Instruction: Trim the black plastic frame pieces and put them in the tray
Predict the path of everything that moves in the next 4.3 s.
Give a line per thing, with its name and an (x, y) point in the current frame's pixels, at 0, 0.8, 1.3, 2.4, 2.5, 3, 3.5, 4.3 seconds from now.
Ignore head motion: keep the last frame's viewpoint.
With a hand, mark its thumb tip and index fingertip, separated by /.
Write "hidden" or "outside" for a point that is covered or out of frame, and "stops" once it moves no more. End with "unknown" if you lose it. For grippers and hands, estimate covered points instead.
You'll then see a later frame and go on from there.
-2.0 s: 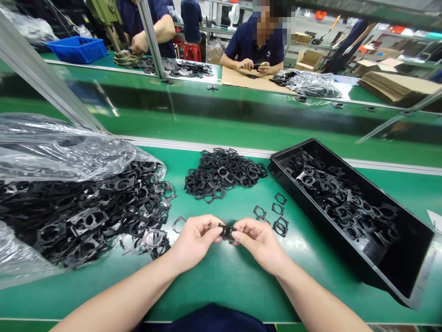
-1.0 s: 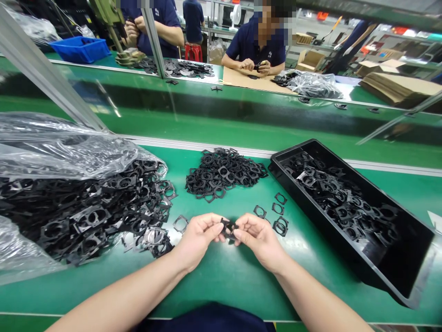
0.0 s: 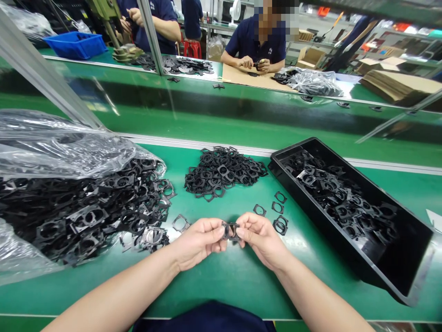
left hand: (229, 230)/(229, 237) (230, 230)/(224, 244) (228, 227)/(225, 239) (225, 224)/(224, 233) (224, 226)/(224, 236) (226, 229)/(225, 225) (227, 233)/(225, 233) (195, 228)/(201, 210)
right hand: (238, 230)/(238, 230) (235, 235)/(239, 233) (235, 236)/(232, 240) (230, 234)/(232, 234) (231, 232)/(233, 237) (229, 235)/(233, 233) (233, 241)/(236, 236) (245, 213)/(243, 207)

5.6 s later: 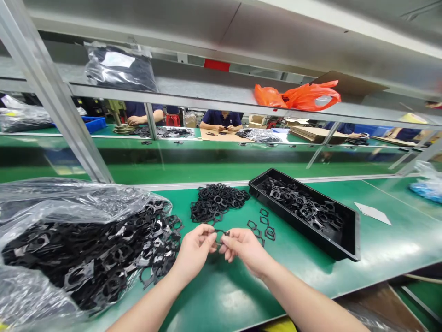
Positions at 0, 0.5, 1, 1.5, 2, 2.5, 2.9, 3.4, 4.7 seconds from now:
small black plastic ring frame: (251, 224) (251, 224) (250, 224) (251, 223) (233, 227) (220, 238) stops
left hand: (217, 234)/(217, 234) (213, 229)/(217, 239) (218, 234)/(218, 239) (218, 236)/(218, 241) (219, 236)/(220, 238) (220, 242)/(226, 245) (216, 234)/(219, 233) (219, 243)/(222, 235) (215, 246)/(220, 238)
right hand: (222, 237)/(224, 246) (221, 236)/(214, 234) (247, 224)/(253, 223) (252, 224)/(253, 228) (232, 227)/(235, 231) (221, 237)/(222, 236) (222, 239)/(226, 242) (223, 237)/(226, 242) (226, 239)/(221, 234)

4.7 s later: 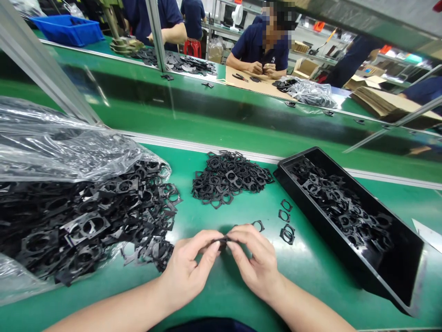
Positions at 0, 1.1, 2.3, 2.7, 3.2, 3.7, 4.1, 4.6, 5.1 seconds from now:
left hand: (216, 248)/(224, 239) (219, 252)/(228, 244) (216, 246)/(225, 227) (219, 246)/(225, 243) (222, 246)/(224, 236) (222, 248)/(226, 238) (222, 249)/(226, 243) (220, 247)/(223, 243) (220, 244)/(228, 237)
right hand: (233, 244)/(227, 239) (232, 241)/(228, 246) (228, 250)/(227, 254) (231, 246)/(229, 243) (236, 243)/(229, 241) (236, 244)/(232, 242) (235, 242)/(234, 244) (233, 246)/(231, 247) (235, 247)/(234, 243)

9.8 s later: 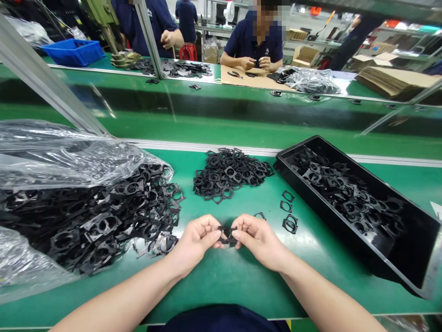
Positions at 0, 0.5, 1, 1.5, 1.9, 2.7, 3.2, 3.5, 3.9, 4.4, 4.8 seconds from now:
black plastic frame piece: (227, 235) (228, 233) (226, 235) (224, 232) (226, 235) (230, 235) (272, 210) (299, 194) hidden hidden hidden
small black plastic ring frame: (227, 235) (228, 233) (227, 235) (224, 232) (226, 235) (230, 236) (272, 210) (299, 194) hidden hidden hidden
black plastic frame piece: hidden hidden hidden hidden hidden hidden hidden hidden hidden (178, 214) (201, 218)
right hand: (231, 231)/(233, 235) (230, 230)/(234, 235) (235, 232)/(231, 226) (231, 230)/(229, 234) (228, 235)/(236, 245) (238, 246)/(228, 241) unknown

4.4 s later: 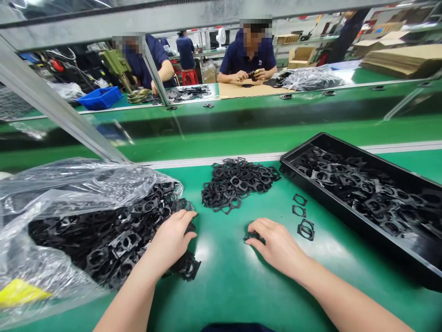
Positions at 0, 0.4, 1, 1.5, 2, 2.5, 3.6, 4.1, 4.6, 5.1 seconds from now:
black plastic frame piece: (189, 228) (211, 230) (230, 238) (230, 239) (234, 241) (234, 239) (234, 244) (235, 244) (235, 246) (236, 248)
small black plastic ring frame: (251, 237) (255, 239) (238, 241) (234, 243) (236, 243) (236, 240) (236, 245) (236, 245) (237, 246) (237, 249)
left hand: (191, 231)/(198, 216) (217, 233)/(217, 230) (226, 241)/(234, 235) (226, 240)/(232, 223) (231, 248)/(241, 236) (231, 250)/(241, 232) (228, 247)/(236, 237) (229, 249)/(237, 237) (230, 251)/(240, 240) (234, 250)/(242, 247)
right hand: (250, 238)/(250, 238) (245, 240)/(249, 245) (234, 244)/(239, 243) (241, 245)/(231, 236) (237, 248)/(235, 242) (241, 244)/(236, 241) (244, 244)/(242, 248) (244, 244)/(241, 248) (240, 242)/(241, 247) (243, 246)/(243, 252)

